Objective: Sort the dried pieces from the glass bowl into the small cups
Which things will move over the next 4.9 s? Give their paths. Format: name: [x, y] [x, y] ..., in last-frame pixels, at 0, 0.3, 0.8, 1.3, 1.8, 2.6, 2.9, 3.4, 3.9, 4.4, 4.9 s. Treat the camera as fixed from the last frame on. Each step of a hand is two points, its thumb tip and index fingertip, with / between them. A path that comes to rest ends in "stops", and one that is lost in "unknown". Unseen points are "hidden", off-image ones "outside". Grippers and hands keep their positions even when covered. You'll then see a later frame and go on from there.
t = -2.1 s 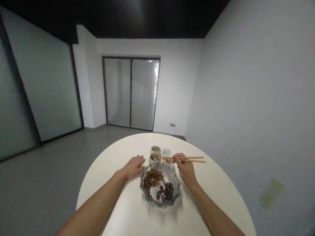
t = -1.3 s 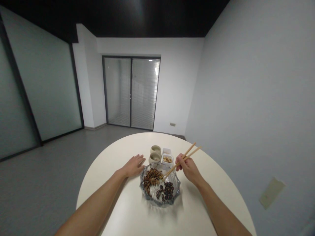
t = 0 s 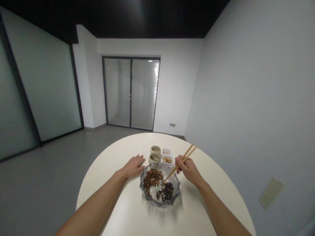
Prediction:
pair of wooden chopsticks: [180, 163] [180, 163] [182, 150] [173, 141] [180, 145] [175, 167] [176, 166] [169, 171] [170, 168] [171, 166] [167, 169]
right hand: [175, 157]/[175, 166] [177, 156]/[176, 165] [179, 145]/[176, 152] [170, 137]/[168, 146] [178, 140]/[175, 148] [169, 159]/[172, 171] [172, 157]/[172, 169] [165, 162]/[167, 172] [165, 162]/[168, 173] [166, 162]/[169, 173] [161, 166]/[162, 173]

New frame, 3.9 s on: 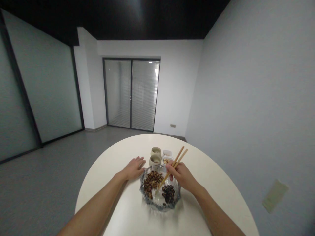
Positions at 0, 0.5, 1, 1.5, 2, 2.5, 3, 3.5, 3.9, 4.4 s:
right hand: [166, 164]/[169, 175] [167, 164]/[170, 175] [162, 169]/[163, 176] [162, 169]/[163, 175] [162, 168]/[162, 173] [163, 167]/[164, 174] [162, 167]/[162, 173] [162, 167]/[162, 172] [163, 167]/[164, 174] [163, 170]/[165, 177]

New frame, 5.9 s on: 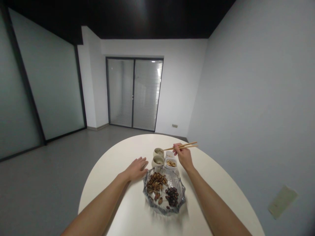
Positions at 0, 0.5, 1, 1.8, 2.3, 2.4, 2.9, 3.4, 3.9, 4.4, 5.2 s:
pair of wooden chopsticks: [180, 147] [187, 152] [180, 175] [177, 174] [177, 174] [177, 173] [175, 174] [179, 170] [187, 163] [186, 162] [182, 167]
right hand: [174, 144]/[173, 148] [182, 148]/[180, 153] [174, 169]/[177, 180] [171, 173]/[172, 179] [170, 172]/[170, 179] [170, 172]/[171, 177] [168, 174]/[168, 179] [174, 168]/[173, 173] [180, 158]/[178, 162] [183, 157]/[180, 162] [176, 164]/[176, 169]

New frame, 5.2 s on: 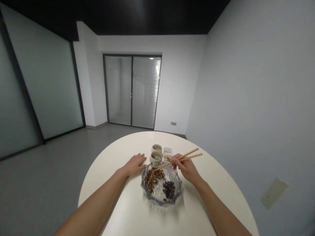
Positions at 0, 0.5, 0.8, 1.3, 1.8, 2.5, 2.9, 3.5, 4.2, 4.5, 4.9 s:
pair of wooden chopsticks: [177, 161] [178, 161] [179, 160] [183, 158] [182, 157] [174, 163] [178, 161] [181, 158] [181, 160] [171, 168] [175, 162]
right hand: [172, 158]/[172, 163] [172, 158]/[172, 165] [173, 157]/[172, 163] [176, 154]/[174, 158] [176, 153]/[174, 158] [168, 159]/[168, 164] [171, 157]/[170, 162] [175, 154]/[173, 158] [176, 155]/[175, 163] [166, 165]/[168, 174] [170, 159]/[169, 164]

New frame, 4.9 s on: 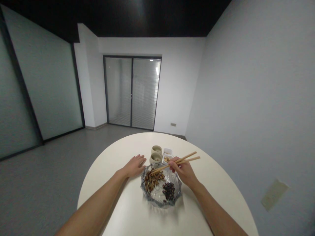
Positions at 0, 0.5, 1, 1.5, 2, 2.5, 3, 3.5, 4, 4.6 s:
pair of wooden chopsticks: [175, 164] [170, 169] [175, 166] [176, 163] [174, 165] [175, 165] [177, 163] [178, 162] [182, 161] [185, 157]
right hand: [169, 161]/[169, 165] [164, 167]/[165, 174] [169, 163]/[170, 170] [169, 161]/[169, 167] [168, 164]/[168, 169] [169, 162]/[170, 169] [171, 161]/[170, 166] [171, 162]/[170, 165] [174, 157]/[171, 159] [179, 153]/[176, 157]

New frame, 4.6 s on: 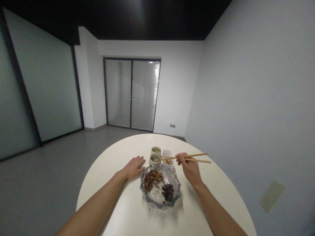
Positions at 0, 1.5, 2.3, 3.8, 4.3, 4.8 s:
pair of wooden chopsticks: [184, 158] [184, 162] [183, 162] [179, 169] [183, 166] [182, 166]
right hand: [179, 153]/[175, 158] [180, 156]/[179, 166] [180, 156]/[178, 166] [177, 159]/[176, 170] stops

